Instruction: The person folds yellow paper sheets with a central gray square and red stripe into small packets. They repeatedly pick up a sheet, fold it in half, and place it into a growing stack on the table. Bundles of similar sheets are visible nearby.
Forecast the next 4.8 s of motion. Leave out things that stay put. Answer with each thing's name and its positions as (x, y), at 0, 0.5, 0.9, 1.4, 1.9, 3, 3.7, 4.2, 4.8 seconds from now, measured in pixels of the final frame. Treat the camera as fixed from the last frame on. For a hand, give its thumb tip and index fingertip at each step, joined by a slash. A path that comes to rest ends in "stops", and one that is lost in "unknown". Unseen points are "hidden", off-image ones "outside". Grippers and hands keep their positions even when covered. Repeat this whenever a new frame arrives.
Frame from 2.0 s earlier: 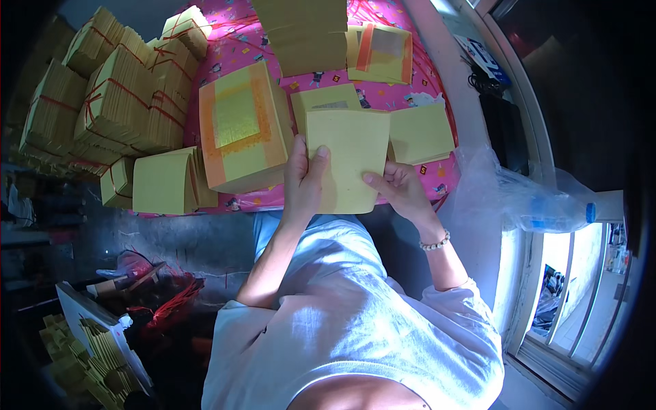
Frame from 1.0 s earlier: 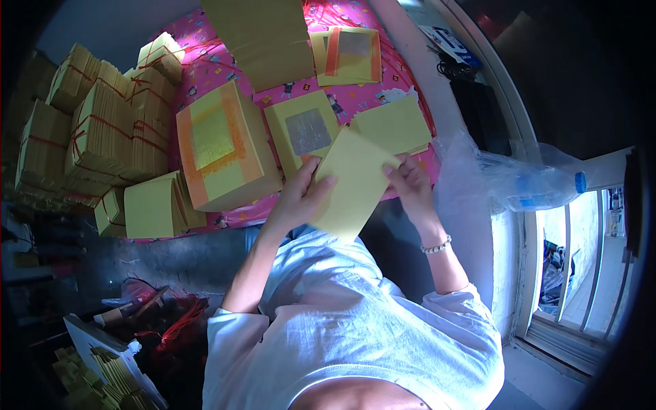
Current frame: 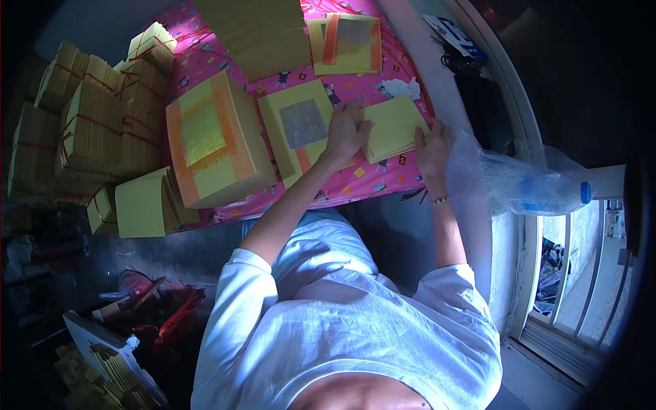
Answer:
yellow paper packet: (301, 124) (301, 124) (301, 124) (279, 134) (279, 134) (283, 131) (277, 170) (283, 169) (284, 160)
left hand: (367, 122)/(360, 103) (308, 175)/(309, 151) (300, 183)/(302, 166) (297, 175)/(298, 173) (296, 175)/(298, 172) (295, 170)/(297, 152) (308, 164)/(300, 134) (305, 146)/(304, 125) (303, 145)/(301, 125)
right hand: (421, 128)/(430, 123) (356, 159)/(355, 149) (333, 175)/(327, 163) (332, 166)/(331, 164) (331, 167)/(330, 165) (328, 149)/(342, 96) (325, 158)/(327, 134) (324, 146)/(327, 127) (320, 147)/(328, 119)

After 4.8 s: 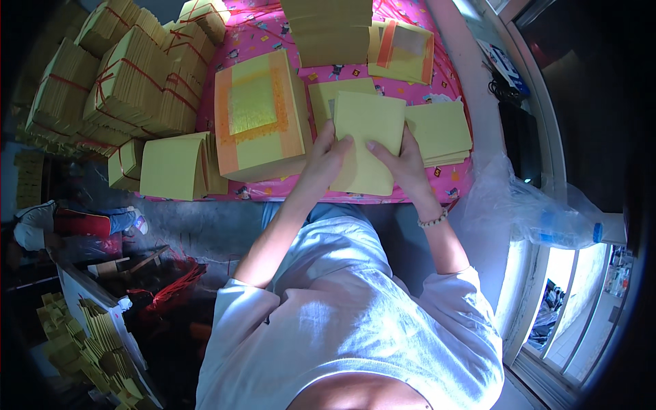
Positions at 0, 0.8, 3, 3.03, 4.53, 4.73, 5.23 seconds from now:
yellow paper packet: (367, 141) (368, 157) (376, 175) (378, 177) (436, 130) (440, 126) (440, 126)
left hand: (352, 138)/(352, 119) (347, 148)/(350, 137) (353, 162)/(357, 151) (354, 162)/(359, 152) (402, 122)/(391, 101) (372, 142)/(367, 119) (333, 178)/(339, 157)
right hand: (369, 143)/(379, 118) (394, 130)/(387, 128) (406, 159)/(402, 162) (408, 160)/(404, 162) (467, 138)/(471, 136) (458, 140)/(461, 136) (382, 162)/(369, 144)

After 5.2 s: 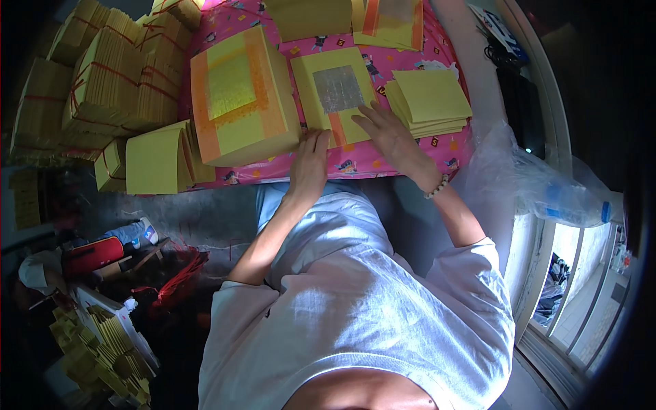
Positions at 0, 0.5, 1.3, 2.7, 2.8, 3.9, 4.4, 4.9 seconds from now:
yellow paper packet: (337, 91) (337, 91) (339, 110) (347, 77) (325, 75) (308, 103) (288, 106) (303, 114)
left hand: (323, 154)/(328, 132) (320, 151)/(326, 140) (323, 161)/(325, 155) (371, 189)/(362, 123) (345, 185)/(342, 108) (300, 104)/(319, 115) (297, 118)/(306, 98) (244, 140)/(238, 104)
right hand: (375, 134)/(359, 116) (375, 137)/(365, 123) (368, 141)/(366, 139) (399, 75)/(350, 69) (370, 97)/(335, 61) (323, 125)/(319, 68) (340, 95)/(302, 104) (351, 77)/(315, 79)

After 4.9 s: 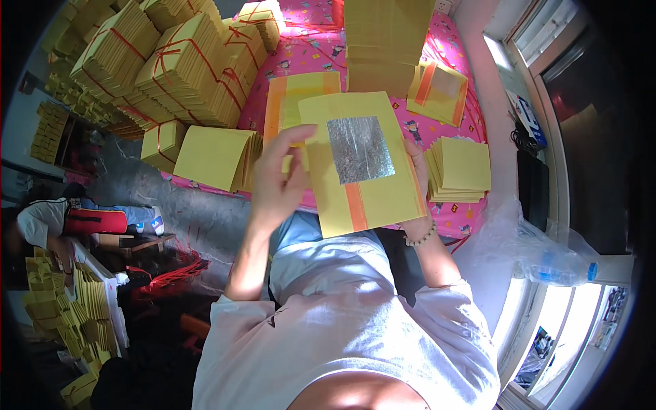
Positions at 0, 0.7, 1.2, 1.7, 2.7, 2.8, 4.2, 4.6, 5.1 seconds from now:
yellow paper packet: (361, 159) (308, 109) (295, 92) (317, 151) (349, 122) (348, 121) (338, 119) (343, 119) (364, 144)
left hand: (313, 164)/(318, 134) (272, 118)/(281, 106) (265, 100)/(267, 88) (287, 166)/(288, 158) (310, 155)/(280, 122) (305, 148)/(268, 113) (336, 109)/(338, 96) (339, 115)/(332, 97) (354, 140)/(349, 122)
right hand: (406, 139)/(378, 132) (372, 121)/(373, 86) (353, 102)/(342, 94) (367, 154)/(358, 139) (342, 156)/(352, 118) (343, 157)/(353, 118) (352, 100)/(348, 98) (353, 115)/(357, 95) (386, 130)/(378, 123)

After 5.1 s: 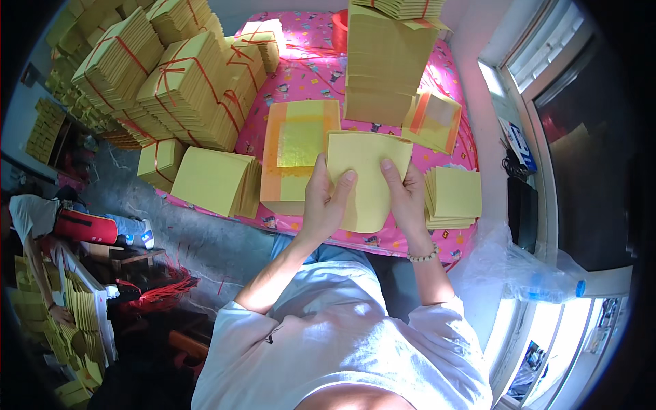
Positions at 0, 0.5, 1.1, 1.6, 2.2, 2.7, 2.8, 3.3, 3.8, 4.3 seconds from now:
yellow paper packet: (366, 179) (389, 206) (400, 215) (404, 205) (410, 228) (471, 186) (468, 187) (459, 190) (466, 193) (466, 193)
yellow paper bundle tied with red ribbon: (402, 8) (402, 8) (402, 8) (402, 8) (402, 8) (402, 8) (402, 8) (402, 8) (402, 8) outside
left hand: (355, 172)/(350, 155) (375, 189)/(375, 171) (389, 198)/(389, 178) (392, 189)/(390, 173) (403, 215)/(403, 197) (445, 175)/(439, 154) (441, 180)/(438, 160) (429, 180)/(427, 153) (371, 31)/(360, 20) (363, 3)/(373, 12)
right hand: (385, 163)/(377, 156) (419, 174)/(411, 179) (406, 221)/(399, 217) (400, 237)/(394, 235) (428, 227)/(426, 223) (482, 202)/(484, 198) (477, 202)/(481, 200) (472, 204)/(479, 198) (451, 61)/(469, 36) outside

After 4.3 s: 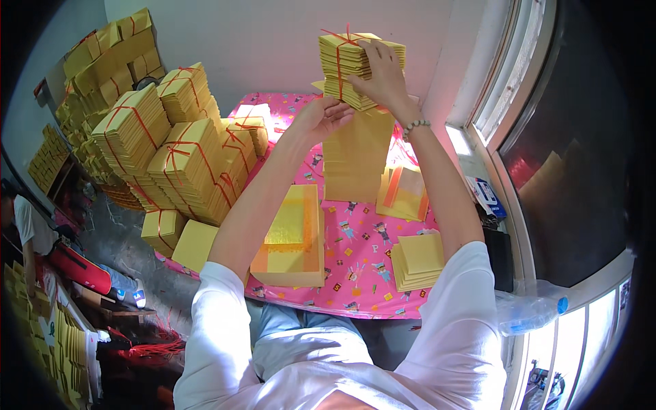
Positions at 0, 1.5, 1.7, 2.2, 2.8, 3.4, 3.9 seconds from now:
yellow paper bundle tied with red ribbon: (361, 69) (354, 67) (314, 86) (267, 208) stops
left hand: (333, 95)/(343, 101) (327, 45)/(314, 35) (296, 80)/(276, 65) (249, 237)/(237, 222) (319, 269)/(307, 245) (328, 163)/(331, 160) (314, 153)/(323, 156)
right hand: (349, 77)/(362, 41) (346, 102)/(395, 61) (321, 136)/(371, 78) (287, 259)/(305, 213) (380, 221)/(385, 204) (389, 164)/(382, 165) (384, 159)/(378, 161)

